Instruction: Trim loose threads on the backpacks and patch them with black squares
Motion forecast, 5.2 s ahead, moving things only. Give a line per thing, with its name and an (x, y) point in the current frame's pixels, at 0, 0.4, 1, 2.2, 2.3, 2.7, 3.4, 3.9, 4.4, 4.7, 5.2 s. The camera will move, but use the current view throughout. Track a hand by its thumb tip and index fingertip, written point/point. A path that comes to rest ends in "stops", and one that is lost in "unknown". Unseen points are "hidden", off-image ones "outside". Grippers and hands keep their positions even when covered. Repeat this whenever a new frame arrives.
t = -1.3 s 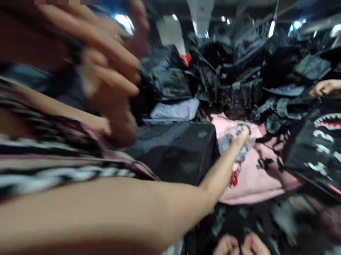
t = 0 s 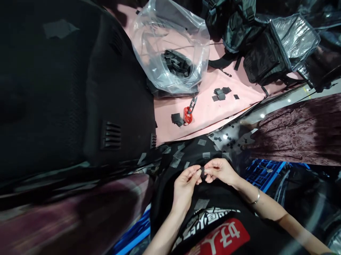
black square patch: (202, 172) (203, 172) (203, 173) (202, 171) (202, 170) (202, 172) (200, 168) (200, 167) (197, 165) (196, 165) (199, 165)
left hand: (202, 172)/(199, 168) (202, 172)/(200, 169) (203, 173)/(201, 170) (201, 173)/(200, 170) (200, 173)/(200, 170) (199, 175)/(201, 171) (196, 173)/(197, 174) (198, 169)/(198, 168) (196, 171)/(196, 169) (196, 171)/(196, 169) (192, 168)/(193, 165)
right hand: (204, 171)/(204, 171) (204, 171)/(205, 172) (204, 172)/(205, 173) (204, 172)/(204, 173) (204, 170)/(203, 171) (206, 171)/(202, 176) (205, 168)/(204, 170) (203, 168)/(203, 171) (198, 169)/(196, 163) (200, 165)/(195, 166) (201, 160)/(201, 163)

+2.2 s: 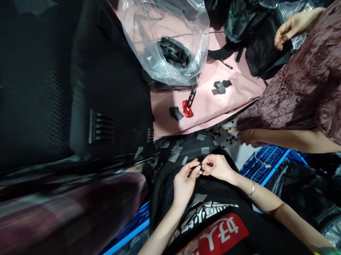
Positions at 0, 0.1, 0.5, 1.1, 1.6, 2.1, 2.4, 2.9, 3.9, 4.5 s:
black square patch: (201, 166) (200, 165) (200, 167) (198, 163) (198, 162) (195, 160) (195, 160) (197, 160) (187, 147) (182, 153)
left hand: (200, 168)/(199, 164) (198, 168)/(199, 164) (198, 169)/(200, 166) (194, 168)/(195, 169) (196, 164)/(196, 163) (194, 165)/(195, 164) (195, 166)/(195, 164) (190, 162)/(191, 160) (177, 152)/(177, 150) (177, 156)/(178, 153)
right hand: (202, 167)/(203, 167) (203, 165)/(201, 166) (204, 166)/(201, 170) (204, 163)/(202, 165) (202, 163)/(201, 165) (196, 164)/(195, 158) (198, 160)/(193, 161) (199, 155)/(200, 158) (191, 138)/(190, 146) (178, 156)/(178, 154)

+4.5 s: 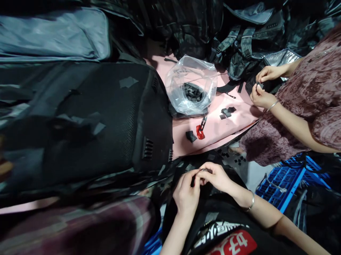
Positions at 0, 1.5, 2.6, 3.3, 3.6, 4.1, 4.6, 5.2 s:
thread snips with red ribbon: (201, 127) (201, 127) (201, 127) (201, 124) (208, 130) (213, 147) (223, 172) (232, 188)
black square patch: (201, 172) (199, 175) hidden (218, 122) stops
black square patch: hidden hidden hidden hidden hidden (182, 135) (207, 171) (220, 191)
right hand: (199, 175)/(198, 174) (205, 165)/(197, 173) unknown

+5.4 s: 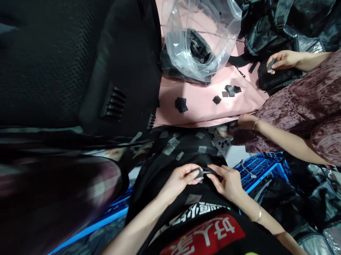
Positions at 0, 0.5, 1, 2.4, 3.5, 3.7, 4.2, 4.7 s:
thread snips with red ribbon: (210, 171) (210, 172) (211, 172) (206, 171) (200, 164) (200, 163) (195, 160) (194, 156)
black square patch: (198, 173) (198, 173) (197, 174) (196, 172) (192, 165) (192, 165) (187, 159) (186, 155)
left hand: (201, 172)/(202, 171) (201, 173)/(201, 172) (202, 173)/(201, 173) (201, 175)/(200, 176) (196, 165)/(194, 165) (194, 165)/(194, 165) (191, 160)/(189, 158) (188, 156)/(185, 152)
right hand: (210, 176)/(209, 167) (210, 176)/(209, 167) (210, 176)/(209, 167) (206, 174)/(205, 166) (201, 168)/(201, 160) (201, 167)/(200, 160) (196, 163)/(196, 154) (195, 160)/(194, 153)

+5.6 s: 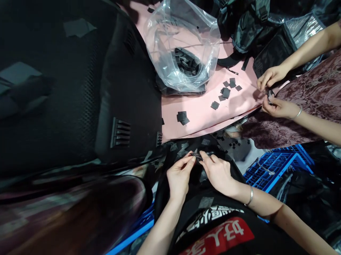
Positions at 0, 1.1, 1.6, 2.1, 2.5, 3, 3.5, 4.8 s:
thread snips with red ribbon: (199, 157) (204, 118) (199, 117) stops
black square patch: (194, 156) (185, 155) (183, 150) (191, 157) (194, 157) (196, 156) (209, 149) (207, 161)
left hand: (194, 159)/(194, 157) (187, 156)/(184, 159) (186, 154)/(186, 154) (192, 162)/(193, 163) (195, 163)/(195, 165) (198, 160)/(197, 164) (183, 161)/(180, 165) (184, 161)/(183, 165)
right hand: (202, 162)/(201, 152) (206, 125)/(206, 114) (190, 136)/(188, 137) (198, 160)/(196, 160) (200, 159)/(197, 158) (200, 160)/(195, 158) (212, 146)/(213, 147) (200, 148)/(202, 157)

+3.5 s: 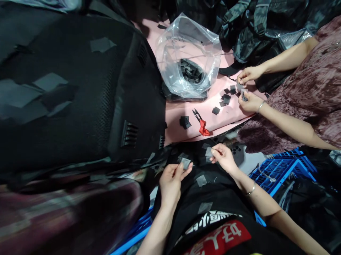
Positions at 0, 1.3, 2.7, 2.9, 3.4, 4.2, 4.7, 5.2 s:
thread snips with red ribbon: (201, 123) (201, 123) (202, 130) (203, 154) (212, 171) (215, 174) stops
black square patch: (209, 152) (207, 164) (211, 108) stops
translucent square backing film: (185, 163) (185, 161) (178, 165) (180, 160) (195, 163) (200, 168) (202, 169) (202, 169)
left hand: (184, 164)/(181, 168) (185, 164)/(184, 168) (179, 164)/(178, 168) (182, 164)/(181, 168) (196, 168)/(195, 170) (202, 170)/(200, 174) (205, 172)/(202, 175) (205, 172)/(203, 177)
right hand: (212, 150)/(213, 151) (201, 152)/(202, 160) (199, 122)/(197, 124) (199, 139)/(199, 143) (204, 164)/(204, 162) (211, 174)/(208, 172) stops

